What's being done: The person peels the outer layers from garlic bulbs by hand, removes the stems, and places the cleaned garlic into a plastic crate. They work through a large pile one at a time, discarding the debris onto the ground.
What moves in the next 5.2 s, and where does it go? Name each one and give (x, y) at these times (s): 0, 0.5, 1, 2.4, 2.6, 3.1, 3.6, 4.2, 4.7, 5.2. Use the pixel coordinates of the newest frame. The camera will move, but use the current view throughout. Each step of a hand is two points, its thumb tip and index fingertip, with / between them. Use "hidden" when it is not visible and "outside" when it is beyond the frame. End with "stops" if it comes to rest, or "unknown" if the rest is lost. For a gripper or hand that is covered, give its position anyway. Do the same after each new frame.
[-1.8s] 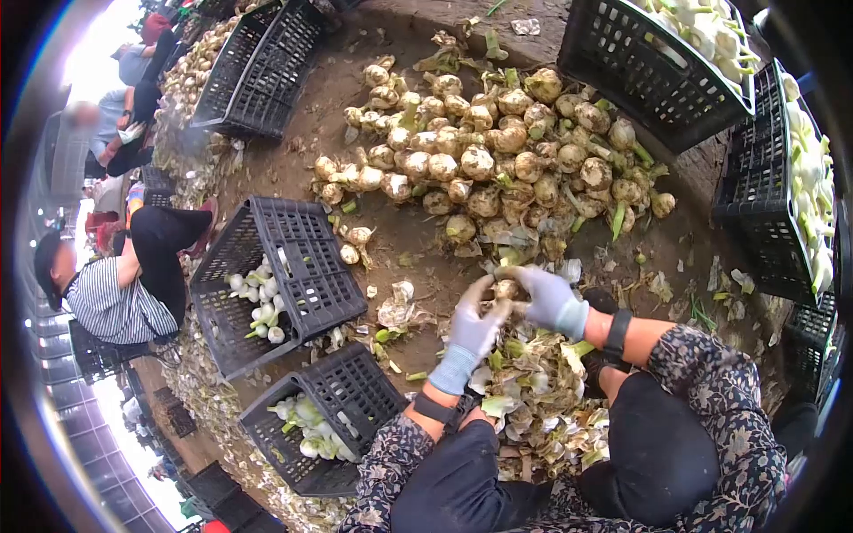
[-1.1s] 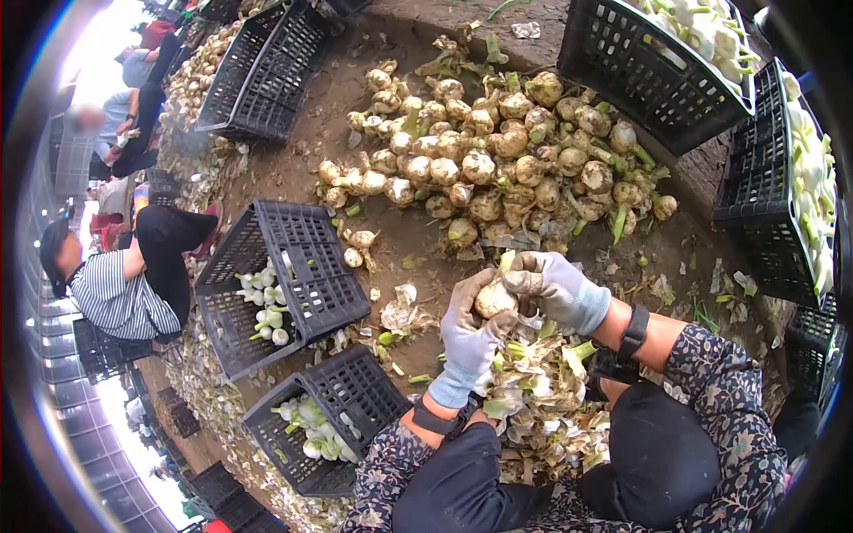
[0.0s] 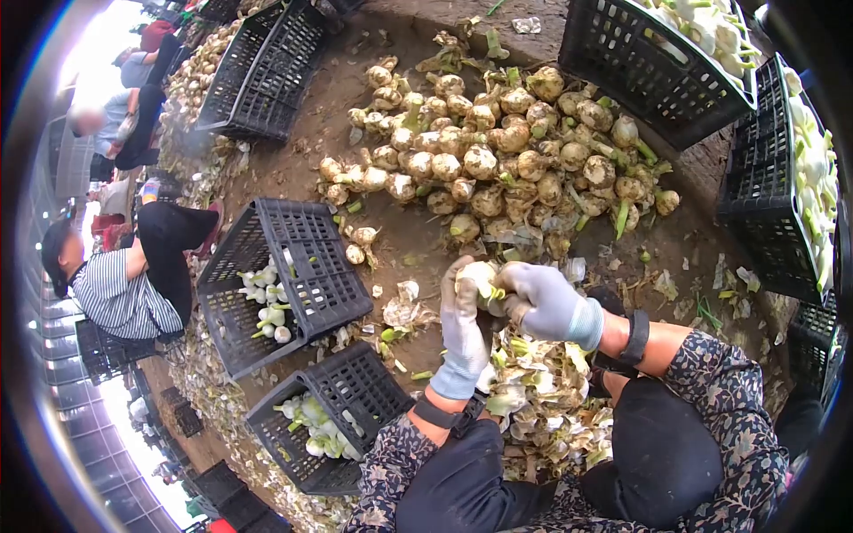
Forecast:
garlic bulb: (476, 281) (532, 325) (518, 287) (475, 286) (361, 282) hidden hidden hidden hidden hidden
garlic bulb: (556, 245) (556, 245) (556, 245) (556, 245) (556, 245) (546, 255) (494, 295) (485, 289) (479, 290) (508, 297)
left hand: (466, 276)/(475, 261) (522, 317)/(536, 301) (511, 293)/(499, 268) (450, 277)/(478, 267) (340, 287)/(368, 263) (483, 286)/(469, 258) (523, 308)/(492, 268) (450, 272)/(506, 274) (455, 283)/(481, 271) (491, 301)/(519, 290)
right hand: (508, 297)/(505, 293) (513, 253)/(513, 251) (518, 317)/(507, 265) (560, 257)/(534, 236) (542, 324)/(535, 311) (544, 252)/(551, 245) (507, 279)/(511, 283) (518, 280)/(508, 271) (516, 281)/(509, 272) (542, 268)/(530, 226)

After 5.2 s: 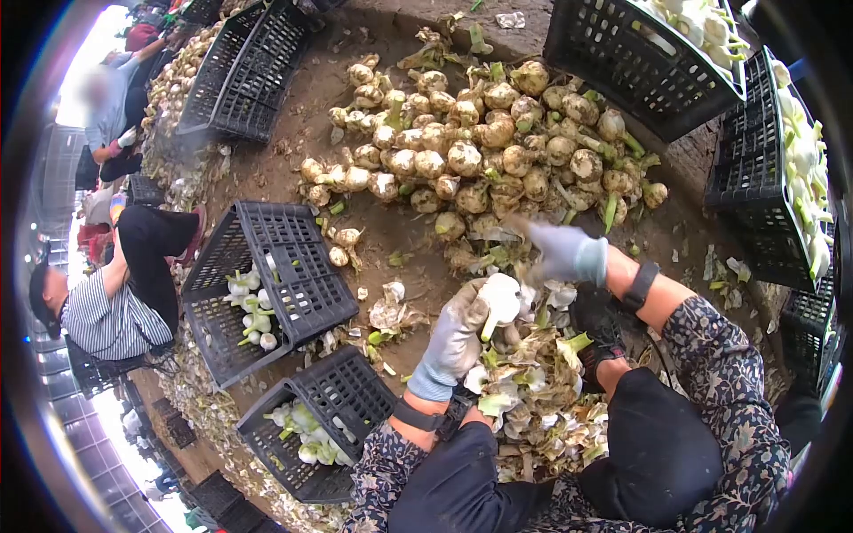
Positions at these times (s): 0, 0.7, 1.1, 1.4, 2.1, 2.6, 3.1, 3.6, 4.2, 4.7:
garlic bulb: (500, 296) (496, 295) (498, 286) (502, 292) (498, 263) (469, 293) (473, 300) (478, 296) (468, 305) (420, 301)
left hand: (481, 300)/(509, 288) (464, 277)/(468, 278) (467, 299)/(461, 284) (481, 307)/(478, 298) (481, 302)/(462, 267) (478, 310)/(464, 269) (480, 314)/(474, 276) (481, 305)/(473, 275) (451, 298)/(451, 254) (393, 289)/(417, 269)
right hand: (531, 265)/(518, 222) (508, 315)/(498, 279) (507, 309)/(497, 266) (519, 303)/(500, 272) (500, 296)/(493, 248) (494, 299)/(489, 275) (506, 290)/(495, 284) (505, 264)/(503, 264) (515, 242)/(517, 243) (512, 324)/(509, 317)

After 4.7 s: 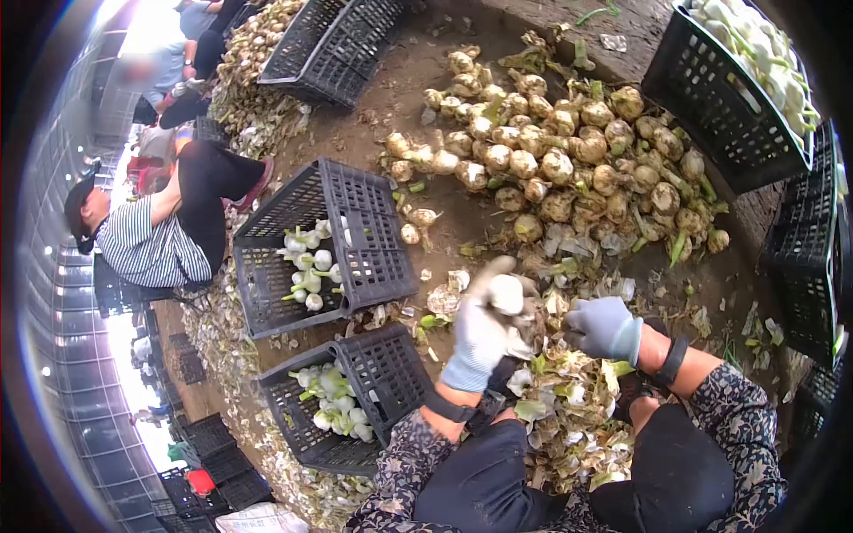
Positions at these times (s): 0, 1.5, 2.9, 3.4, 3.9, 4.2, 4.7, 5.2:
garlic bulb: (409, 233) (554, 270) (583, 294) (576, 289) (562, 279) (552, 276) (563, 305) (578, 318)
left hand: (480, 276)/(503, 262) (556, 288)/(549, 252) (591, 302)/(579, 270) (572, 290)/(573, 266) (552, 272)/(568, 272) (536, 268)/(554, 262) (549, 288)/(569, 292) (570, 300)/(581, 302)
right hand: (573, 334)/(572, 327) (591, 273)/(580, 280) (605, 275)/(600, 283) (595, 284)/(594, 283) (583, 285)/(580, 281) (568, 301)/(566, 293) (602, 270)/(609, 255) (594, 263)/(602, 256)

